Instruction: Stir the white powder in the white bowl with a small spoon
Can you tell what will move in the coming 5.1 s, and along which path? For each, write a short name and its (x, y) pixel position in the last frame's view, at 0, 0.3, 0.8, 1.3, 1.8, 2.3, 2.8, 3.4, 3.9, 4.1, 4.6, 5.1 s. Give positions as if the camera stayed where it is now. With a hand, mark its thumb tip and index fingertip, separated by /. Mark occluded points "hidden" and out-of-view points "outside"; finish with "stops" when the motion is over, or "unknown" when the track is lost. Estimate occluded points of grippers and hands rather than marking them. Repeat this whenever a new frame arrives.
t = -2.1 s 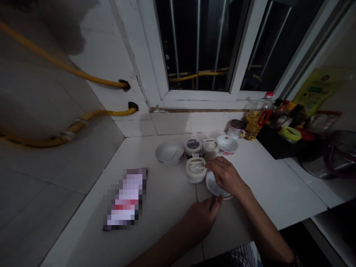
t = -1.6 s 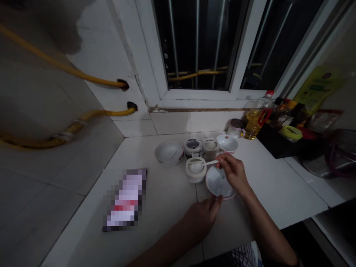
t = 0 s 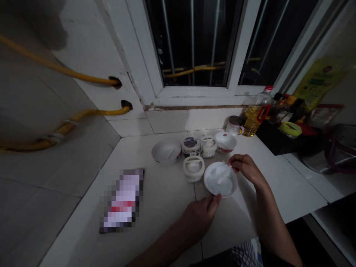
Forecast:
small white plastic spoon: (225, 173) (225, 172) (225, 172) (222, 164) (202, 167) (222, 173) (220, 177) (224, 165) (201, 168) (208, 162) (213, 179) (216, 185)
right hand: (233, 166)/(229, 166) (234, 165)/(230, 166) (234, 165)/(230, 165) (231, 160)/(228, 159) (217, 171)/(205, 171) (230, 167)/(225, 170) (228, 171)/(223, 173) (232, 161)/(229, 160) (215, 172)/(202, 172) (225, 161)/(218, 161) (218, 177)/(212, 181) (219, 181)/(215, 188)

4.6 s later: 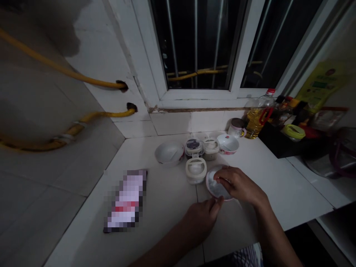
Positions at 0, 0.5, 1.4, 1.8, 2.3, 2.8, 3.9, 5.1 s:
small white plastic spoon: (215, 182) (218, 188) (216, 178) (216, 174) (227, 176) (230, 173) (233, 186) (227, 181)
left hand: (213, 210)/(222, 199) (214, 210)/(222, 200) (215, 212)/(223, 201) (212, 203)/(216, 194) (210, 198)/(214, 193) (208, 197)/(214, 188) (213, 202)/(218, 198) (213, 204)/(219, 198)
right hand: (220, 179)/(214, 183) (221, 183)/(217, 190) (223, 187)/(220, 195) (223, 175)/(218, 179) (233, 171)/(228, 174) (239, 171)/(232, 173) (242, 185)/(239, 194) (237, 173)/(233, 174)

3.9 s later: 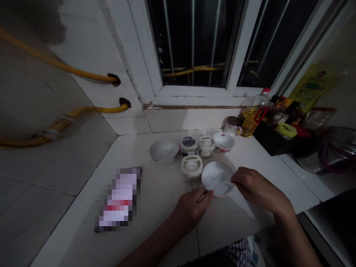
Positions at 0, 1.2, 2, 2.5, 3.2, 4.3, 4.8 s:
small white plastic spoon: (228, 182) (222, 178) (217, 161) (201, 165) (220, 174) (205, 160) (221, 168)
right hand: (237, 181)/(233, 190) (232, 170)/(228, 171) (228, 157)/(227, 157) (215, 168)/(206, 169) (227, 169)/(223, 171) (216, 160)/(211, 160) (226, 163)/(224, 166)

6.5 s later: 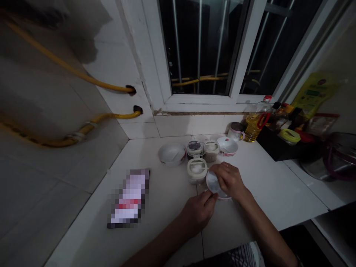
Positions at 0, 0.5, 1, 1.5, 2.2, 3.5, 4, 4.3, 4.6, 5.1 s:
small white plastic spoon: (205, 169) (229, 179) (226, 178) (223, 181) (227, 172) (220, 180) (226, 174) stops
right hand: (216, 172)/(209, 173) (235, 172)/(231, 174) (234, 170)/(230, 172) (229, 175)/(227, 177) (236, 167)/(233, 166) (226, 178)/(223, 181) (235, 169)/(231, 169) stops

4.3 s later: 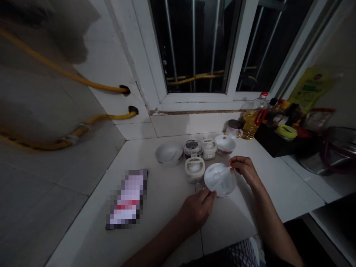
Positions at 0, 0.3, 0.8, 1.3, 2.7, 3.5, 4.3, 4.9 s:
small white plastic spoon: (224, 171) (224, 171) (224, 171) (214, 158) (225, 174) (205, 163) (217, 168) (224, 179)
right hand: (232, 165)/(229, 166) (233, 164)/(230, 165) (233, 164)/(230, 164) (226, 155)/(224, 155) (232, 166)/(229, 167) (215, 165)/(208, 166) (227, 167)/(222, 170) (228, 173)/(225, 178)

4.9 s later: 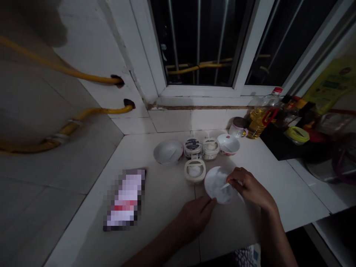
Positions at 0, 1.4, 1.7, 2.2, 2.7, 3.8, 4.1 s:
small white plastic spoon: (226, 185) (201, 172) (213, 165) (230, 187) (228, 180) (225, 180) (223, 184)
right hand: (230, 179)/(227, 185) (216, 175)/(204, 177) (230, 167)/(225, 168) (235, 180)/(231, 186) (234, 173)/(232, 179) (231, 175)/(227, 179) (228, 179)/(225, 185)

